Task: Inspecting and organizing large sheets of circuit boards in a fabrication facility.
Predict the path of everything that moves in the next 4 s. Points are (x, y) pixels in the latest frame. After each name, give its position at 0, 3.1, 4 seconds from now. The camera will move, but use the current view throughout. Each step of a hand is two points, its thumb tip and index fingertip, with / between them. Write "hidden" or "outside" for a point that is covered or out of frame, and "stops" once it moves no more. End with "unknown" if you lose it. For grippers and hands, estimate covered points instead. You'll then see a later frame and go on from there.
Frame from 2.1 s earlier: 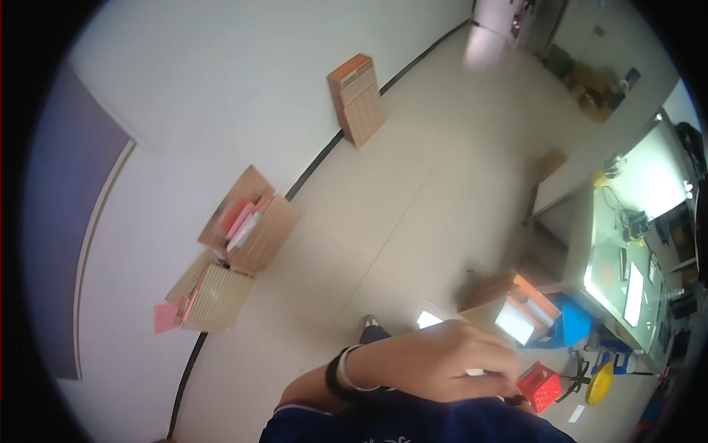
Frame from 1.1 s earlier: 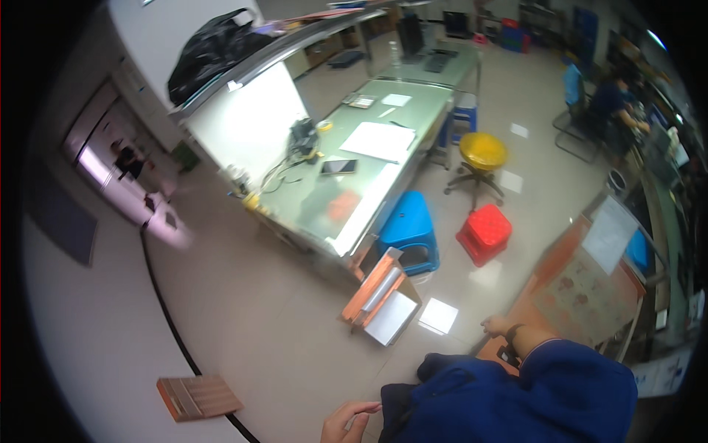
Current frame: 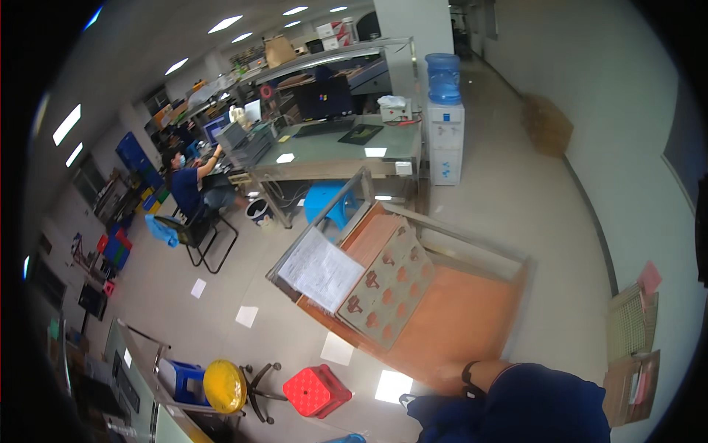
left hand: outside outside (398, 437)/(405, 439)
right hand: (433, 374)/(428, 376) outside outside

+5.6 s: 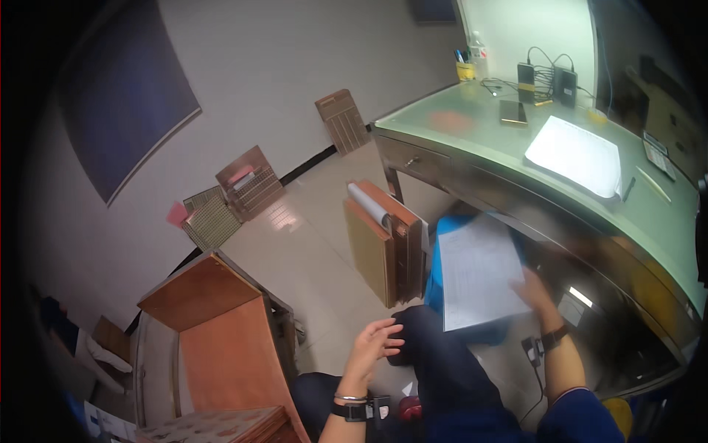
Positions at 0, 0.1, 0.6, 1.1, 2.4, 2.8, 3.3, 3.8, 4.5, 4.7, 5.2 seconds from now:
white printed paper form: (481, 272) (487, 272) (490, 251) stops
thin stack of copper circuit boards: (370, 253) (370, 253) (370, 253) (361, 241) (353, 238) (338, 242) (342, 250) (346, 247) stops
left hand: (386, 328)/(391, 321) (373, 327)/(379, 321) (338, 310)/(345, 308) (333, 283)/(341, 282) (341, 254)/(343, 252) (344, 244)/(338, 242) (352, 258)/(337, 245) (356, 257)/(340, 243) stops
right hand: (509, 284)/(512, 269) (515, 275)/(521, 258) (454, 271)/(450, 251) (387, 248)/(388, 236) (367, 255)/(367, 247) (349, 263)/(354, 250) (355, 259)/(360, 249) (358, 258)/(364, 249) stops

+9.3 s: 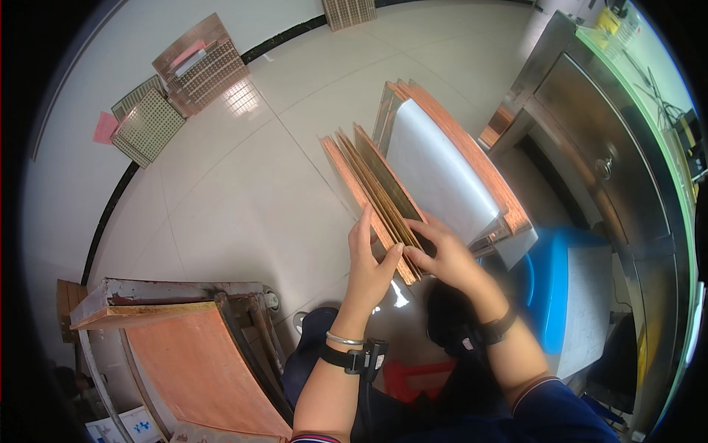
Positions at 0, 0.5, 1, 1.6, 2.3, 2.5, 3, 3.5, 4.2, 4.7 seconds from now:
right hand: (407, 251)/(409, 221) (411, 250)/(414, 218) (416, 243)/(411, 214) (404, 259)/(408, 224) (405, 257)/(408, 224) (405, 257)/(408, 222) (407, 257)/(407, 224) (428, 244)/(408, 213) (423, 244)/(402, 223) (409, 248)/(410, 223)

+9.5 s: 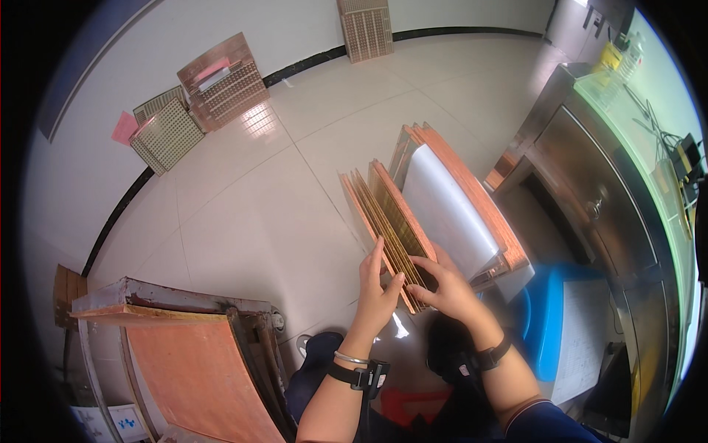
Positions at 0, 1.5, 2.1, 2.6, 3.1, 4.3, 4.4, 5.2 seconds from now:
white printed paper form: (583, 337) (583, 337) (583, 337) (583, 337) (583, 337) (583, 337) (583, 337) (561, 338)
thin stack of copper circuit boards: (389, 234) (391, 233) (392, 233) (389, 234) (389, 233) (387, 232) (384, 232) (384, 253)
left hand: (400, 276)/(380, 240) (401, 275)/(381, 240) (396, 272)/(382, 239) (393, 272)/(381, 239) (394, 272)/(381, 239) (385, 269)/(371, 241) (385, 265)/(370, 238) (387, 255)/(359, 232)

